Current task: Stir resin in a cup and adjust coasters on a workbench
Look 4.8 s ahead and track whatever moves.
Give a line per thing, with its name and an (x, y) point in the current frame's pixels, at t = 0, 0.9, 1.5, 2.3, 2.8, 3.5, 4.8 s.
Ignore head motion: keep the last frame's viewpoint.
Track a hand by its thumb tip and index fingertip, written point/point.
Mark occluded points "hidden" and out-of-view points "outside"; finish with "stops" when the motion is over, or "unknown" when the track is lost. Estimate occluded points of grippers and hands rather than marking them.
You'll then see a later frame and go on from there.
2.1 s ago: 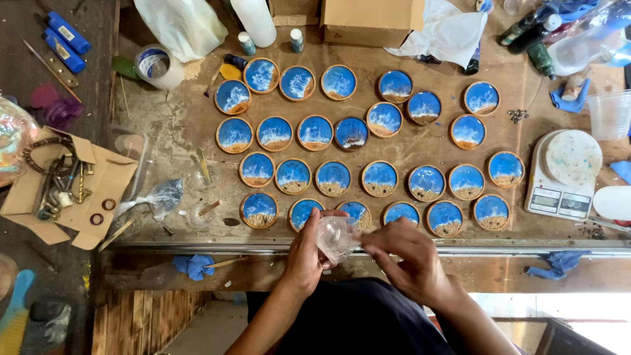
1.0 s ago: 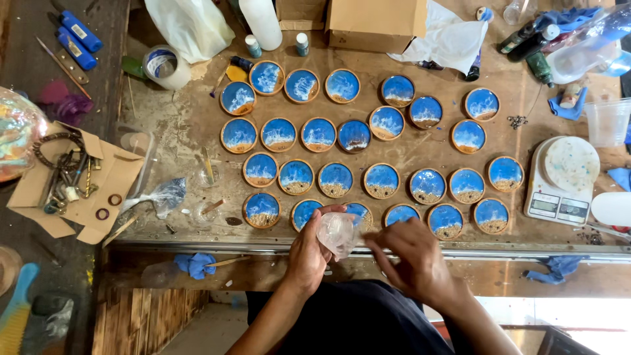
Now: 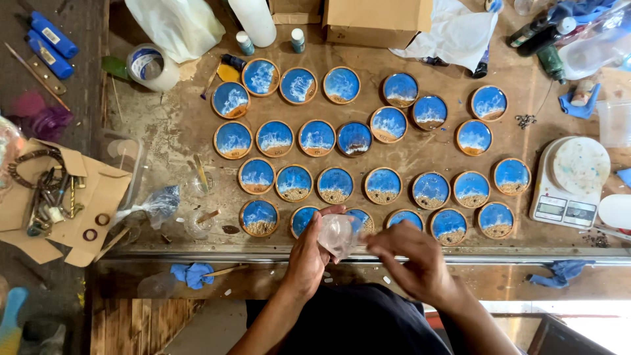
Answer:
clear plastic cup: (337, 235) (340, 223) (333, 242) (329, 251) (333, 242) stops
wooden stir stick: (359, 240) (362, 222) (346, 259) (342, 274) (343, 262) (356, 246) (349, 265)
left hand: (316, 214)/(344, 211) (321, 202)/(346, 201) (313, 219)/(342, 218) (308, 229)/(339, 227) (313, 220)/(342, 219) (314, 220)/(344, 218) (319, 220)/(347, 220)
right hand: (371, 253)/(369, 250) (369, 227)/(368, 227) (359, 273)/(347, 259) (353, 285)/(343, 271) (355, 268)/(349, 262) (365, 253)/(363, 252) (364, 270)/(354, 264)

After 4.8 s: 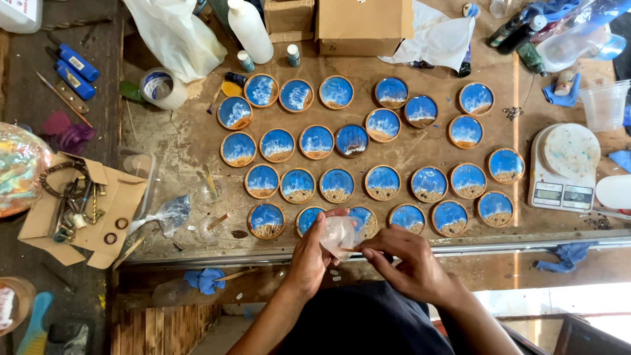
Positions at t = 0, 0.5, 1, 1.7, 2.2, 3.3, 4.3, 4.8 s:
clear plastic cup: (338, 236) (339, 236) (341, 232) (342, 225) (331, 220) (314, 208) (323, 216) (312, 233)
wooden stir stick: (351, 249) (353, 248) (360, 237) (365, 215) (353, 214) (335, 200) (345, 208) (333, 221)
left hand: (321, 214)/(347, 214) (321, 216)/(348, 214) (323, 210)/(350, 210) (325, 204)/(350, 205) (313, 195)/(342, 196) (294, 186)/(323, 188) (302, 193)/(332, 195) (288, 210)/(319, 205)
right hand: (365, 252)/(355, 249) (364, 253)/(359, 252) (367, 242)/(361, 242) (372, 219)/(370, 218) (389, 147)/(386, 149) (358, 102)/(350, 81) (401, 114)/(397, 110) (603, 300)/(596, 289)

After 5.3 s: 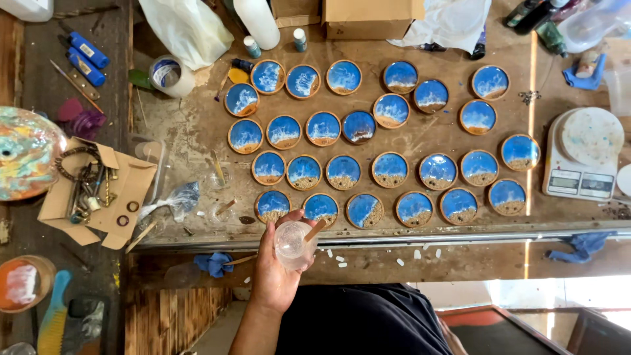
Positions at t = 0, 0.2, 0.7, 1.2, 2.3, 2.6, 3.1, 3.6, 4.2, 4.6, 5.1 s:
clear plastic cup: (294, 245) (295, 245) (317, 257) (343, 259) (370, 213) (362, 207) (350, 206) (339, 207) (312, 233) (292, 245) (286, 250)
wooden stir stick: (314, 231) (316, 232) (344, 251) (350, 259) (393, 211) (370, 203) (363, 176) (354, 192) (317, 249) (296, 253) (287, 238)
left hand: (270, 222)/(301, 214) (271, 222)/(303, 215) (299, 227)/(331, 231) (325, 232)/(358, 237) (347, 190)/(374, 191) (340, 184)/(369, 185) (325, 175)/(358, 187) (312, 178)/(346, 185) (286, 212)/(317, 210) (264, 222)/(297, 221) (263, 224)/(297, 227)
right hand: (446, 348)/(443, 331) (435, 318)/(427, 313) (404, 299)/(409, 259) (361, 271)/(352, 262) (406, 218)/(391, 216) (382, 211)/(366, 204) (380, 174)/(376, 177) (371, 196)/(368, 198) (335, 250)/(331, 250) (310, 254)/(306, 255) (309, 243)/(300, 241)

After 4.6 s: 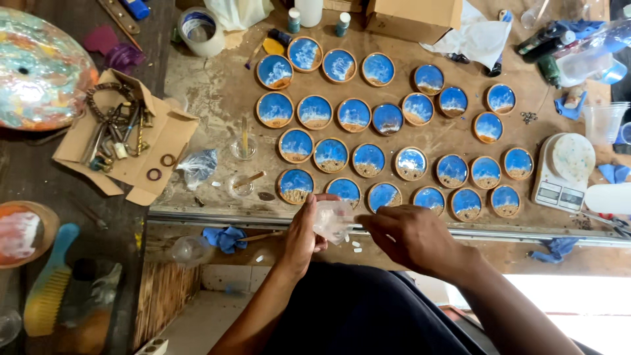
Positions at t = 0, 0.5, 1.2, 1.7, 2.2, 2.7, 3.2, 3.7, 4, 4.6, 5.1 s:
clear plastic cup: (332, 221) (329, 224) (328, 219) (333, 221) (338, 223) (339, 222) (356, 225) (386, 226) (393, 220) (405, 198) (400, 196)
wooden stir stick: (352, 225) (349, 208) (339, 236) (350, 230) (356, 229) (355, 232) (375, 236) (406, 235) (411, 226) (423, 206) (418, 203)
left hand: (310, 195)/(336, 199) (311, 195)/(338, 204) (307, 194)/(335, 197) (313, 194)/(342, 202) (319, 197)/(347, 204) (320, 198)/(349, 205) (336, 200)/(365, 208) (368, 196)/(400, 207) (373, 189)/(404, 200) (383, 170)/(412, 180) (379, 168)/(406, 180)
right hand: (369, 226)/(362, 228) (376, 215)/(363, 212) (358, 246)/(351, 240) (366, 240)/(358, 236) (368, 239)/(366, 240) (370, 243)/(366, 242) (390, 248)/(381, 244) (466, 232)/(446, 194) (439, 181)/(445, 180) (493, 93)/(488, 91) (443, 124)/(464, 75)

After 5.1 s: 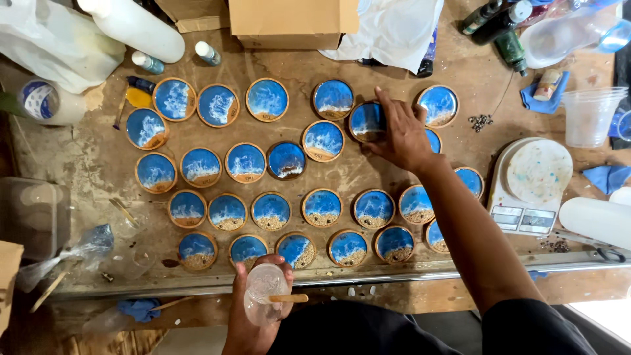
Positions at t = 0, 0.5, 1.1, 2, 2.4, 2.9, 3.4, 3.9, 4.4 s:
clear plastic cup: (265, 294) (265, 297) (265, 305) (256, 309) (261, 307) (263, 303) (246, 296) (242, 292) (245, 289)
wooden stir stick: (288, 298) (289, 302) (287, 310) (278, 313) (283, 311) (284, 308) (268, 301) (262, 296) (265, 294)
dark-rimmed blue ocean coaster: (368, 121) (404, 165) (407, 200) (372, 157) stops
light-rimmed blue ocean coaster: (322, 141) (322, 141) (322, 141) (322, 141) (322, 141) (322, 141) (321, 139) (323, 140) (389, 107)
left hand: (237, 264)/(283, 263) (238, 263)/(285, 265) (237, 271)/(282, 272) (228, 277)/(275, 275) (233, 274)/(278, 275) (233, 272)/(279, 271) (219, 266)/(263, 266) (215, 261)/(258, 261) (219, 260)/(260, 260)
right hand: (363, 150)/(378, 90) (386, 208)/(452, 161) (395, 255)/(471, 198) (366, 181)/(380, 136) (370, 176)/(377, 132) (369, 176)/(378, 130) (321, 161)/(317, 153) (317, 166)/(341, 125) (376, 131)/(404, 94)

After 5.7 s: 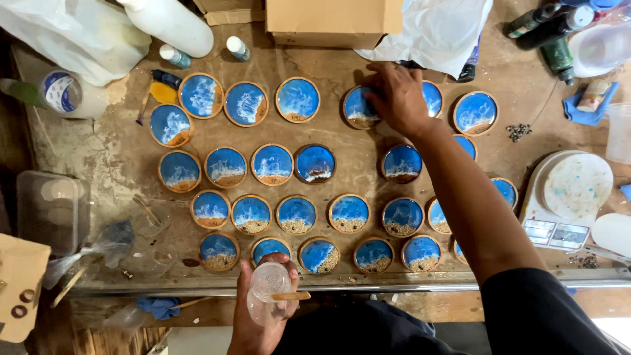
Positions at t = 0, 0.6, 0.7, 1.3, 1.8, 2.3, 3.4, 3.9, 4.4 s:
clear plastic cup: (269, 292) (255, 292) (253, 292) (252, 294) (264, 292) (254, 296) (190, 301) (161, 294) (159, 289)
wooden stir stick: (290, 296) (275, 295) (275, 296) (273, 297) (285, 298) (275, 301) (210, 308) (181, 304) (176, 300)
light-rimmed blue ocean coaster: (298, 100) (297, 99) (296, 100) (324, 107) (358, 159) hidden (340, 161) stops
dark-rimmed blue ocean coaster: (314, 164) (314, 164) (314, 164) (314, 164) (314, 164) (317, 143) (293, 101) stops
light-rimmed blue ocean coaster: (201, 96) (201, 96) (201, 96) (201, 96) (201, 96) (201, 96) (201, 96) (201, 93) (186, 112)
left hand: (241, 261)/(286, 262) (226, 263)/(270, 262) (226, 264)/(270, 262) (223, 266)/(268, 264) (237, 263)/(280, 265) (225, 267)/(269, 267) (166, 271)/(212, 273) (140, 263)/(186, 269) (139, 259)/(184, 264)
right hand: (371, 92)/(369, 69) (297, 108)/(299, 68) (290, 109)/(300, 70) (324, 135)/(324, 71) (355, 178)/(353, 132) (315, 171)/(310, 123) (251, 132)/(242, 73) (206, 123)/(193, 55) (182, 145)/(237, 88)

